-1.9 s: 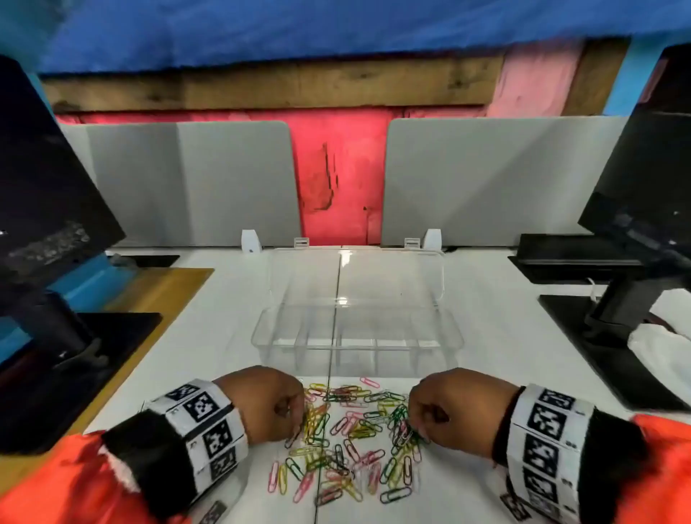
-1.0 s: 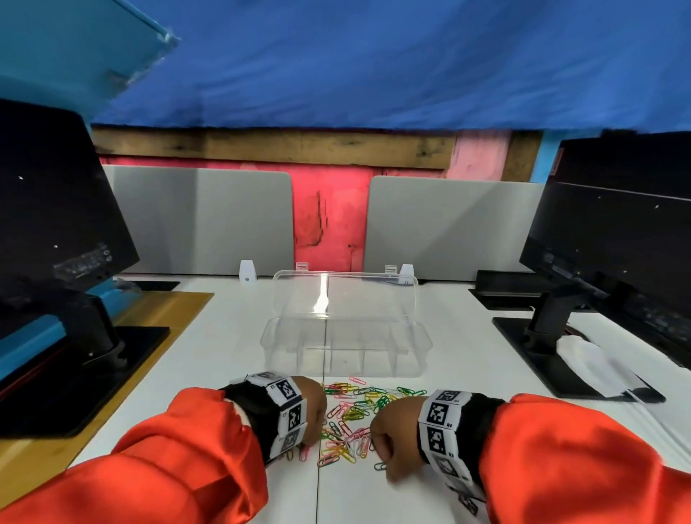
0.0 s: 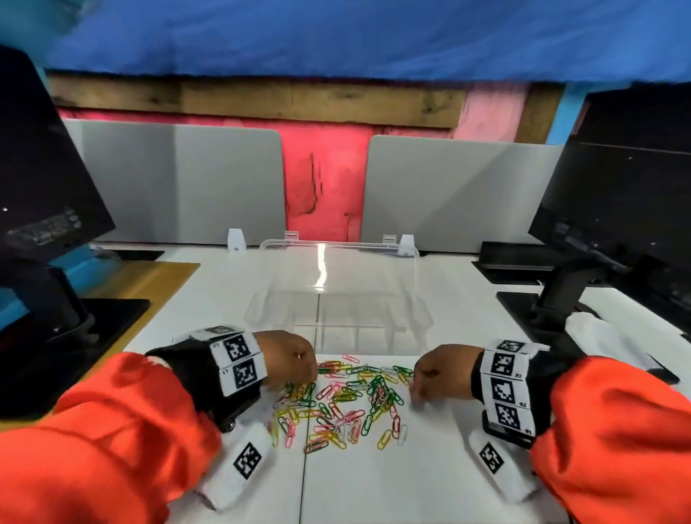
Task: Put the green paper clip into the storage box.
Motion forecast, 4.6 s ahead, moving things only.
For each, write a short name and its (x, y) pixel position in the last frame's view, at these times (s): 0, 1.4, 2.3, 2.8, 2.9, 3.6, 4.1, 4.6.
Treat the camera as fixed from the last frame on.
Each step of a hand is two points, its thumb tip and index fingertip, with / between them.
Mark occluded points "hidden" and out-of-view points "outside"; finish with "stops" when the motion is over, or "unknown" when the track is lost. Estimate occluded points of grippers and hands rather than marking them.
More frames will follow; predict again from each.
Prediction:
bunch of green paper clips: hidden hidden (375, 399) (371, 401) (370, 398) (427, 358) hidden hidden
left hand: (316, 367)/(319, 376) (333, 374)/(318, 360) (319, 411)/(327, 411) (326, 418)/(327, 410) (322, 413)/(325, 408) (286, 364)/(323, 362) (303, 407)/(298, 401) (322, 449)/(314, 438)
right hand: (414, 392)/(416, 399) (396, 401)/(404, 396) (375, 427)/(362, 419) (367, 421)/(360, 413) (367, 412)/(362, 413) (420, 355)/(397, 355) (389, 382)/(406, 381) (362, 398)/(388, 383)

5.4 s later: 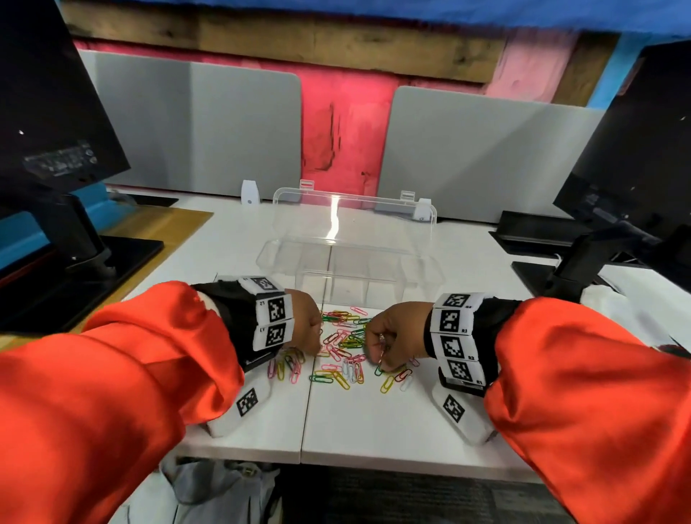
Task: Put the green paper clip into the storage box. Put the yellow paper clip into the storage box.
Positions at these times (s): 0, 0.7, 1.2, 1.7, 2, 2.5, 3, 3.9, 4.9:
bunch of green paper clips: hidden hidden (305, 333) (298, 324) (314, 306) (333, 250) (345, 290) stops
bunch of green paper clips: (381, 352) (431, 330) (439, 340) (431, 325) (427, 317) (385, 254) (350, 289) stops
bunch of yellow paper clips: hidden hidden hidden hidden hidden hidden hidden (384, 392) (411, 333)
left hand: (320, 346)/(315, 344) (328, 387)/(326, 379) (319, 337)/(321, 330) (311, 323)/(323, 326) (330, 289)/(336, 300) (345, 218)/(347, 236) (350, 213)/(353, 230) (325, 383)/(330, 372) (310, 306)/(333, 307)
right hand: (380, 367)/(373, 362) (412, 335)/(419, 334) (414, 343)/(420, 349) (406, 368)/(405, 360) (409, 320)/(412, 320) (370, 252)/(360, 252) (379, 247)/(359, 245) (388, 386)/(378, 384) (420, 332)/(400, 340)

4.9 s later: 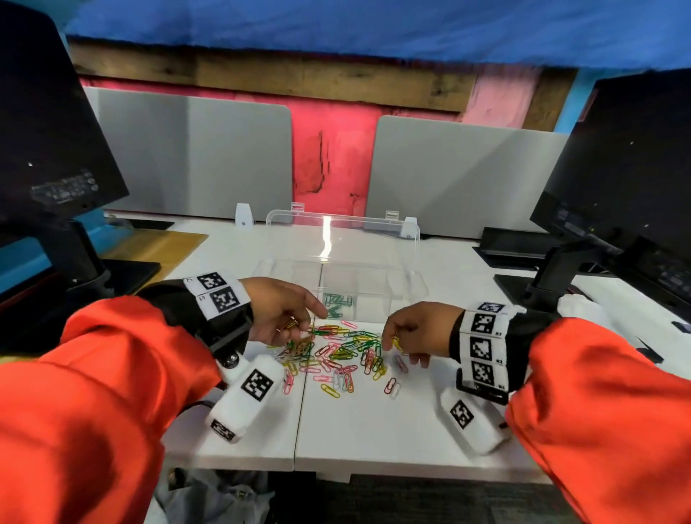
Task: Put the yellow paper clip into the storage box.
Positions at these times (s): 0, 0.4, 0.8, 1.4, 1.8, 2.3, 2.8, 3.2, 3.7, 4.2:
bunch of yellow paper clips: (289, 323) hidden hidden hidden hidden (286, 329) (281, 323) (280, 327) (278, 332) (276, 337)
bunch of yellow paper clips: (396, 342) hidden hidden hidden (413, 340) (399, 330) (392, 357) (393, 348) (394, 337) (385, 339)
left hand: (301, 319)/(323, 319) (326, 390)/(335, 380) (326, 388)/(330, 383) (322, 390)/(326, 379) (323, 371)/(329, 376) (293, 322)/(297, 315) (285, 311)/(298, 314) (287, 362)/(282, 362) (275, 391)/(279, 380) (291, 332)/(292, 331)
right hand: (405, 341)/(386, 349) (406, 345)/(403, 351) (366, 363)/(388, 360) (375, 368)/(383, 362) (408, 334)/(410, 326) (399, 350)/(390, 348) (391, 376)/(382, 371) (387, 355)/(391, 357) (389, 336)/(370, 342) (384, 353)/(372, 356)

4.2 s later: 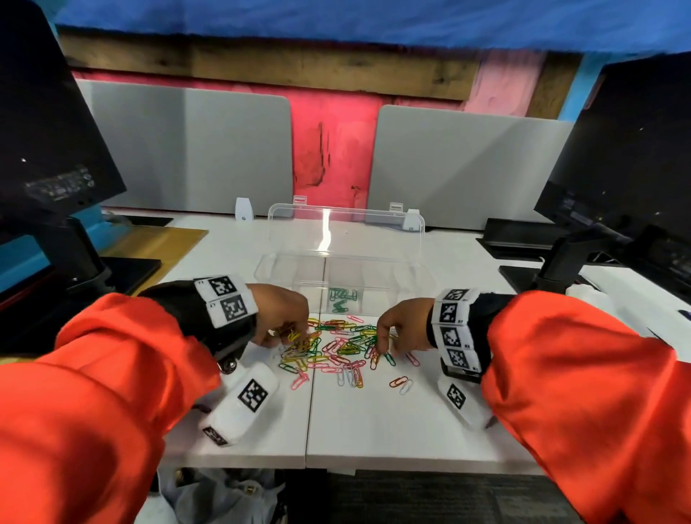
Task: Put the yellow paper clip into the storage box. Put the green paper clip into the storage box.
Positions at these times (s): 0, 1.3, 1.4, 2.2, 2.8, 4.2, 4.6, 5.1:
bunch of yellow paper clips: (283, 333) hidden hidden (300, 320) (367, 264) (373, 298) stops
bunch of yellow paper clips: (393, 333) hidden hidden (408, 327) (395, 264) (378, 299) stops
bunch of green paper clips: hidden hidden hidden hidden hidden (284, 373) (294, 372) (308, 310)
left hand: (297, 328)/(300, 327) (303, 364)/(312, 360) (304, 364)/(310, 357) (308, 315)/(314, 310) (379, 224)/(377, 247) (276, 367)/(290, 364) (288, 370)/(296, 363) (299, 320)/(306, 309)
right hand: (393, 348)/(381, 351) (379, 367)/(382, 359) (375, 370)/(379, 359) (400, 324)/(385, 328) (400, 243)/(394, 246) (381, 360)/(394, 353) (379, 363)/(393, 353) (402, 335)/(397, 332)

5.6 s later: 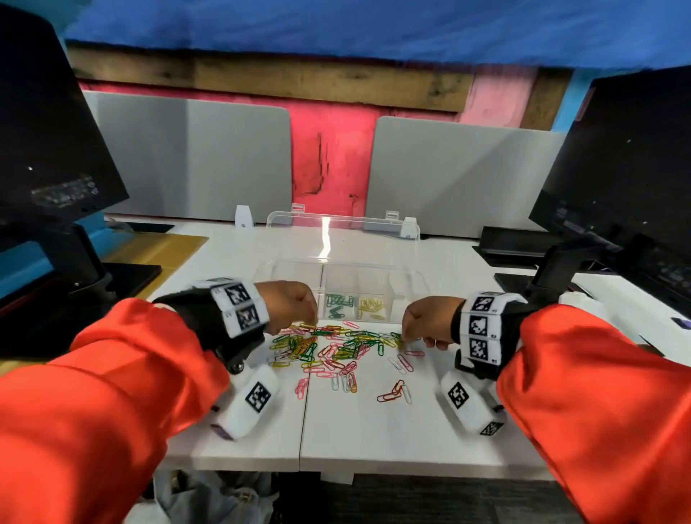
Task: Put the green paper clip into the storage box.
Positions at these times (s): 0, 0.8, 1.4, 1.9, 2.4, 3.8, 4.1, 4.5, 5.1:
left hand: (311, 317)/(313, 318) (303, 361)/(317, 355) (309, 335)/(303, 334) (295, 311)/(314, 311) (319, 349)/(317, 343) (308, 355)/(301, 347) (302, 342)/(300, 334) (303, 321)/(329, 328) (336, 362)/(344, 350)
right hand: (404, 336)/(409, 338) (391, 356)/(388, 353) (416, 333)/(418, 331) (405, 333)/(400, 339) (365, 351)/(355, 345) (406, 331)/(398, 329) (404, 327)/(396, 341) (403, 334)/(406, 334) (396, 353)/(391, 351)

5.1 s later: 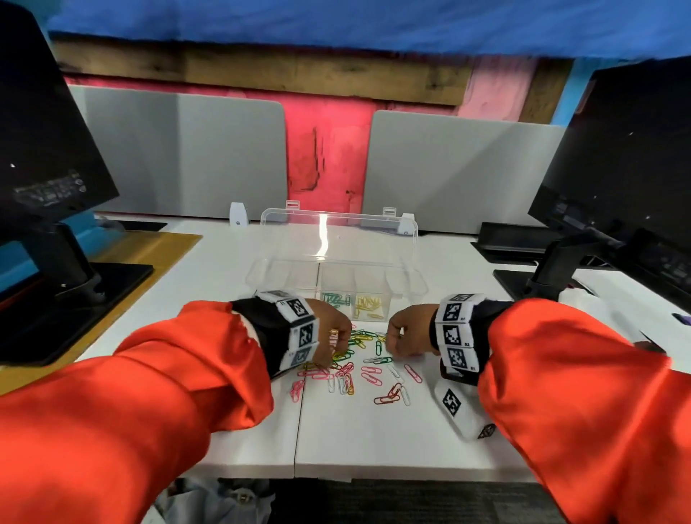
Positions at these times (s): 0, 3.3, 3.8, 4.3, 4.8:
bunch of green paper clips: hidden (375, 329) (380, 332) (368, 290) (356, 271)
right hand: (393, 353)/(388, 351) (358, 334)/(354, 334) (353, 339)/(358, 344) (366, 283)/(347, 286) (362, 266)/(347, 263)

